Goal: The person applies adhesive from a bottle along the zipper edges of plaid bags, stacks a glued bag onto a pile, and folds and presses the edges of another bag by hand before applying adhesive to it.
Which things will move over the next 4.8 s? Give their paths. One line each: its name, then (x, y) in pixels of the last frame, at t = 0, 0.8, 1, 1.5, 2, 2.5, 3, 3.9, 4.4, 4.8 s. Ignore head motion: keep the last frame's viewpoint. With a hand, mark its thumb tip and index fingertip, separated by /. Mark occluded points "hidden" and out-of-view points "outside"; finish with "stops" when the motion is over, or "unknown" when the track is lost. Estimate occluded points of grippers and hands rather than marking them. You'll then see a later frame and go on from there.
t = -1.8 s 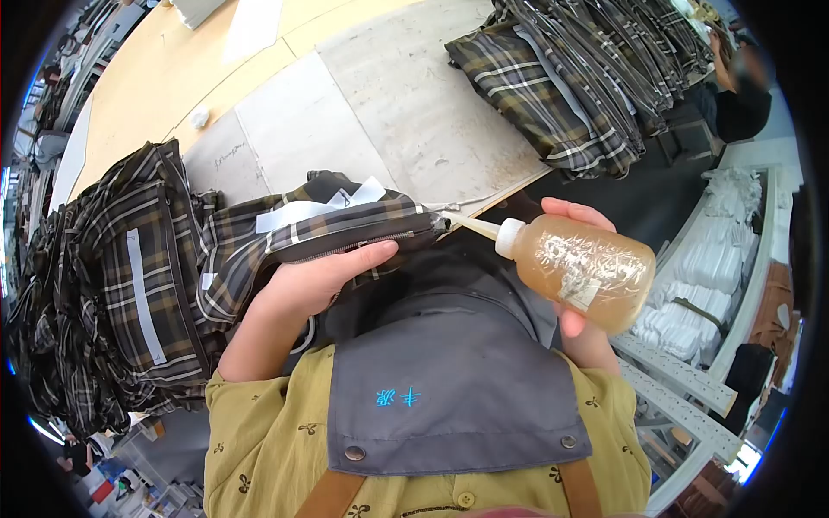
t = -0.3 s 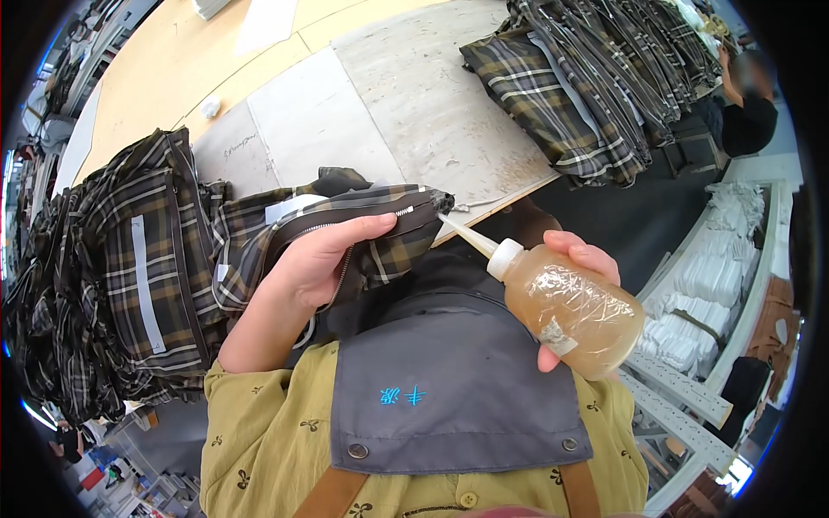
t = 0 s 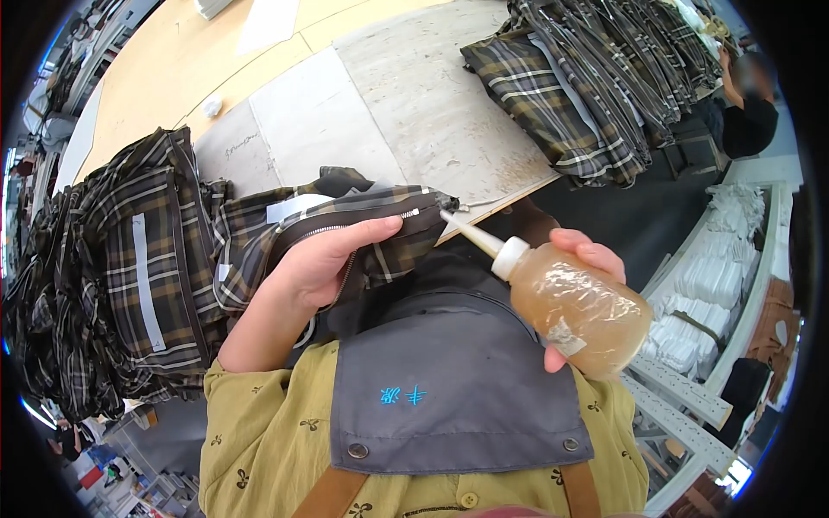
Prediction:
amber glue squeeze bottle: (573, 304) (587, 240) (591, 240) (590, 230) (597, 243) (591, 257) (601, 250) (616, 251) (600, 271) (579, 279)
left hand: (394, 222)/(416, 208) (412, 256)/(422, 228) (410, 249)/(419, 226) (405, 259)/(415, 232) (406, 251)/(415, 227) (408, 248)/(421, 227) (402, 241)/(418, 229) (382, 203)/(427, 184) (380, 204)/(423, 184) (387, 205)/(423, 192)
right hand: (542, 384)/(594, 252) (593, 318)/(569, 170) (600, 322)/(569, 170) (606, 313)/(568, 164) (618, 325)/(577, 181) (608, 344)/(574, 193) (622, 341)/(582, 188) (630, 334)/(602, 181) (592, 360)/(596, 201) (570, 364)/(570, 214)

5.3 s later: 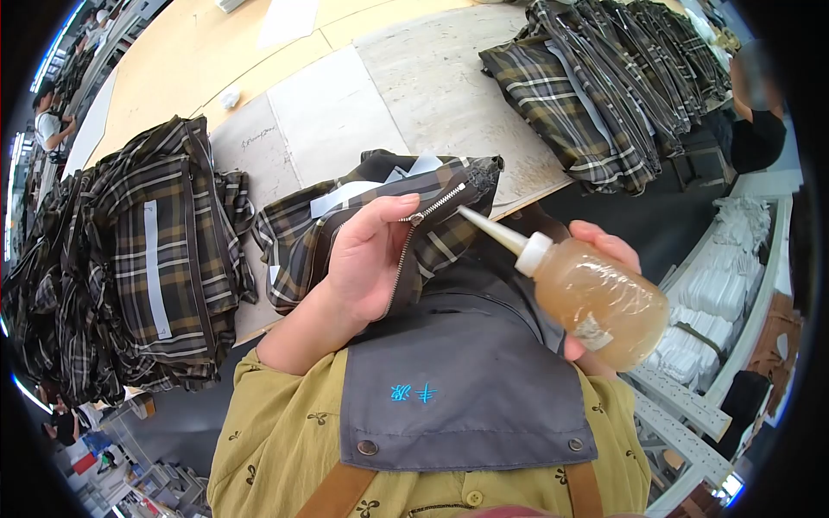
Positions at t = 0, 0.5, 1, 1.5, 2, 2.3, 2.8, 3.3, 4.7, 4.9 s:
amber glue squeeze bottle: (595, 299) (594, 293) (574, 284) (606, 260) (723, 252) (665, 247) (633, 275) (612, 284) (620, 297) (616, 286)
plaid zippered bag: (363, 212) (363, 213) (365, 213) (369, 210) (372, 213) (380, 213) stops
left hand: (404, 198)/(446, 184) (410, 199)/(450, 188) (410, 197)/(450, 185) (410, 195)/(450, 186) (432, 230)/(445, 199) (458, 259)/(465, 210) (469, 272)/(467, 217) (476, 274)/(465, 220) (476, 272)/(464, 217) (474, 272)/(460, 212)
right hand: (558, 372)/(601, 235) (570, 360)/(596, 228) (562, 347)/(563, 221) (617, 325)/(593, 201) (729, 306)/(725, 209) (693, 304)/(659, 192) (619, 336)/(637, 205) (598, 347)/(608, 209) (580, 357)/(631, 234) (619, 350)/(608, 221)

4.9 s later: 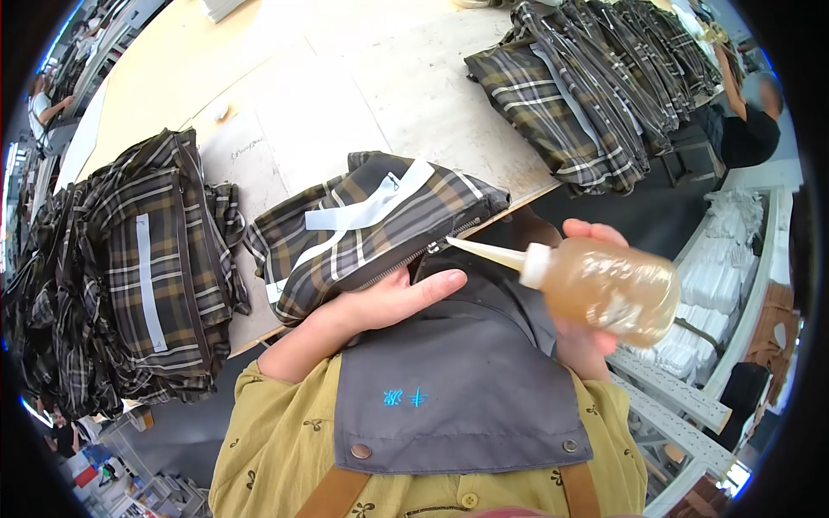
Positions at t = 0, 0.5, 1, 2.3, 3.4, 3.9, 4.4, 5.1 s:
amber glue squeeze bottle: (604, 289) (640, 230) (630, 224) (477, 167) (477, 167) (477, 167) (490, 165) (645, 271)
plaid zippered bag: (365, 228) (328, 135) (317, 147) (335, 185) (369, 201) (377, 201) (373, 212) (402, 204)
left hand: (461, 280)/(446, 220) (283, 44)/(356, 63) (307, 116)/(314, 121) (359, 210)/(361, 196) (397, 237)/(418, 217) (388, 234)/(401, 206) (393, 263)/(407, 216) (438, 271)/(441, 213)
right hand: (608, 353)/(594, 225) (674, 264)/(613, 184) (667, 253)/(608, 181) (389, 283)/(393, 250) (436, 222)/(427, 209) (475, 226)/(478, 197) (504, 178)/(461, 153) (644, 319)/(649, 204)

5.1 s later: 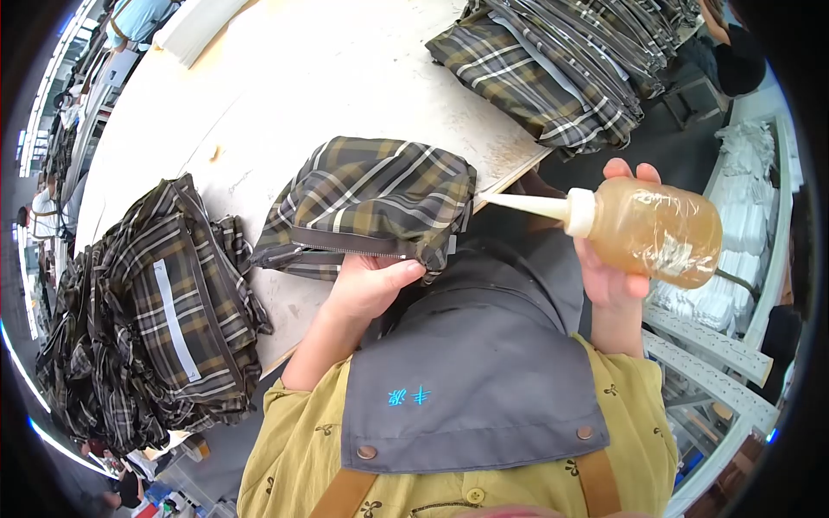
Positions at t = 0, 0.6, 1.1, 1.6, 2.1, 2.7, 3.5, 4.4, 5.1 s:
amber glue squeeze bottle: (645, 229) (622, 256) (623, 257) (613, 261) (601, 261) (601, 242) (591, 234) (580, 225) (568, 239)
left hand: (420, 266)/(416, 207) (420, 274)/(415, 218) (421, 278)/(420, 231) (421, 279)/(420, 230) (418, 280)/(418, 235) (416, 279)/(412, 223) (401, 262)/(397, 198) (385, 244)/(384, 185) (388, 248)/(383, 200)
right hand: (645, 286)/(637, 152) (656, 356)/(624, 176) (657, 330)/(599, 189) (651, 327)/(582, 194) (652, 320)/(565, 200) (647, 288)/(572, 186) (647, 272)/(559, 182) (635, 262)/(552, 179) (629, 276)/(533, 188)

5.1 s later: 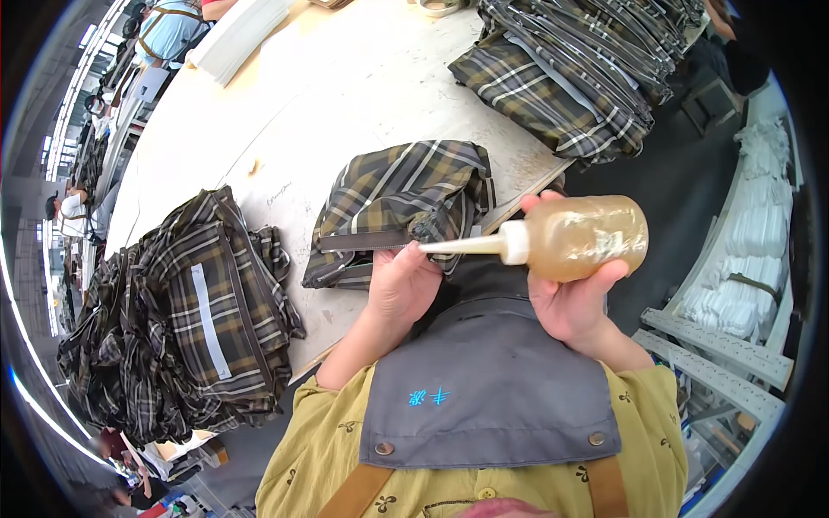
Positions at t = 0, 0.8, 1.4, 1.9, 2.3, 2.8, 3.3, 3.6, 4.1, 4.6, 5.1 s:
amber glue squeeze bottle: (580, 238) (573, 233) (412, 421) (635, 259) (620, 222) (608, 251) (639, 222) (648, 220) (626, 204) (588, 208) (565, 211)
plaid zippered bag: (402, 210) (393, 211) (344, 258) (320, 304) (387, 237) (381, 229) (354, 240) (318, 241) (351, 232) (346, 229) (342, 230)
left hand: (418, 249)/(413, 208) (403, 242)/(414, 202) (434, 265)/(444, 252) (395, 293)/(428, 259) (433, 275)/(441, 231) (435, 264)/(443, 225) (416, 241)/(423, 240) (412, 255)/(380, 257) (428, 262)/(428, 258) (421, 263)/(426, 261) (417, 264)/(425, 262)
right hand: (634, 267)/(547, 193) (623, 260)/(545, 191) (198, 310)/(184, 292) (564, 256)/(424, 213) (677, 259)/(584, 171) (655, 295)/(585, 189) (685, 241)/(613, 178) (692, 242)/(619, 173) (688, 247)/(594, 151) (634, 285)/(552, 136) (598, 285)/(538, 142)

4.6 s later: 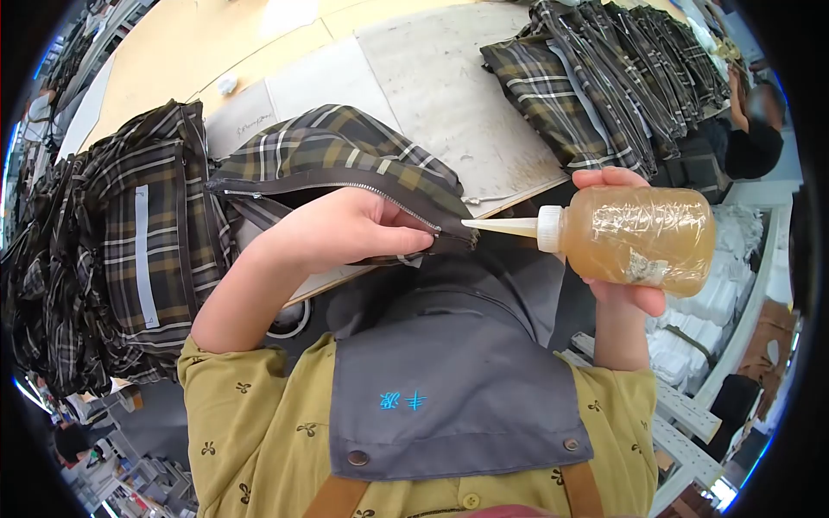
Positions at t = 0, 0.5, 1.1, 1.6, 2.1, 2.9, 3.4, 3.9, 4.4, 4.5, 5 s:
amber glue squeeze bottle: (630, 238) (610, 234) (614, 243) (623, 253) (623, 266) (619, 279) (623, 287) (640, 263) (653, 257) (652, 253) (627, 239)
plaid zippered bag: (343, 179) (337, 179) (339, 184) (340, 182) (338, 182) (339, 181) (338, 182) (345, 186) (347, 191) stops
left hand: (427, 241)/(424, 240) (423, 242)/(422, 241) (424, 257)/(421, 253) (428, 253)/(425, 250) (434, 243)/(438, 241) (429, 230)/(444, 228) (428, 230)/(442, 227) (427, 257)/(428, 257) (427, 267)/(442, 255) (423, 272)/(433, 259) (423, 286)/(436, 271)
right hand: (661, 321)/(604, 157) (638, 314)/(588, 157) (641, 320)/(592, 168) (653, 344)/(599, 185) (643, 351)/(603, 192) (631, 393)/(613, 209) (643, 399)/(619, 230) (648, 362)/(627, 192) (690, 355)/(665, 201) (687, 359)/(667, 200) (682, 335)/(602, 173)

